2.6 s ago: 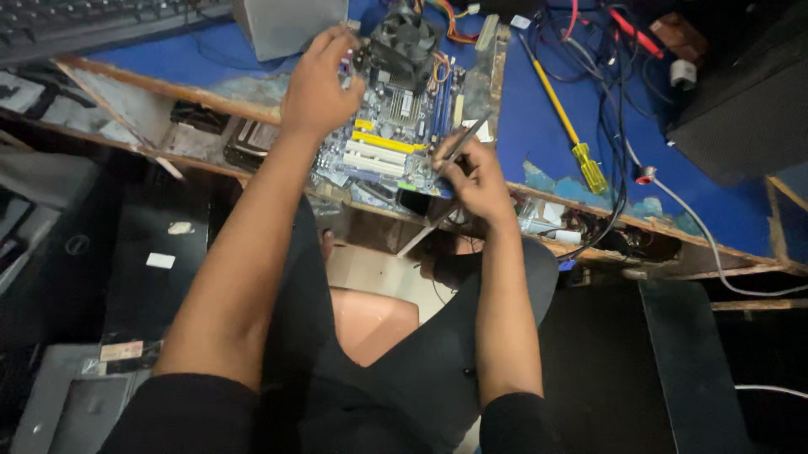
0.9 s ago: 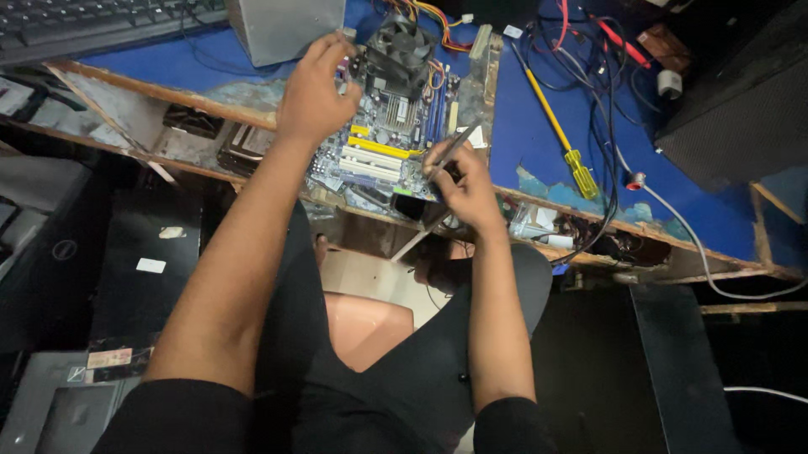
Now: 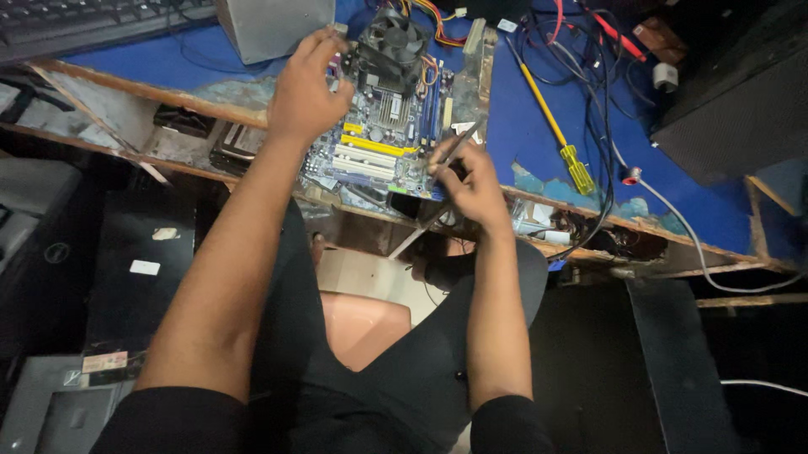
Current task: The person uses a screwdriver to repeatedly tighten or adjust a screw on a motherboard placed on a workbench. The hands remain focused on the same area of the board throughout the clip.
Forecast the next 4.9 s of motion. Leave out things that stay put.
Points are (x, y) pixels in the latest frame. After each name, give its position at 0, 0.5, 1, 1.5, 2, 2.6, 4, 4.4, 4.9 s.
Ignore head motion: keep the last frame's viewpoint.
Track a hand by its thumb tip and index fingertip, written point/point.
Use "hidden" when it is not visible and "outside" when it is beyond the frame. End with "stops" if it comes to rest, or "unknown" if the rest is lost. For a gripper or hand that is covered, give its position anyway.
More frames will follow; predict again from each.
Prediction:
metal tweezers: (456, 148) (464, 143) (463, 137) (444, 128) (445, 126) (445, 130) (445, 135) (432, 135) (428, 132)
right hand: (438, 170)/(436, 164) (441, 165)/(443, 160) (438, 158)/(440, 145) (435, 155)/(428, 147) (434, 152)/(428, 146) (434, 158)/(428, 152) (427, 159)/(424, 154) (421, 159)/(415, 151) (413, 161)/(408, 152)

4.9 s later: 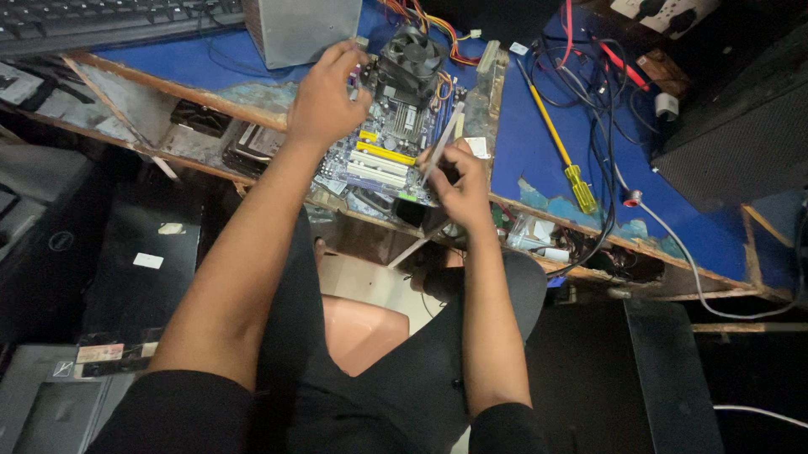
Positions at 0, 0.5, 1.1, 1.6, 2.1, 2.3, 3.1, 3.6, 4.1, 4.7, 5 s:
metal tweezers: (442, 144) (443, 145) (461, 140) (453, 156) (459, 159) (476, 158) (499, 175) (509, 169) (458, 178) stops
right hand: (425, 170)/(422, 162) (428, 173)/(422, 165) (442, 162)/(438, 150) (445, 174)/(438, 165) (441, 171)/(453, 155) (447, 171)/(459, 159) (485, 186)/(512, 139) (497, 163)/(513, 147) (461, 186)/(456, 168) (461, 182)/(458, 173) (459, 187)/(447, 175)

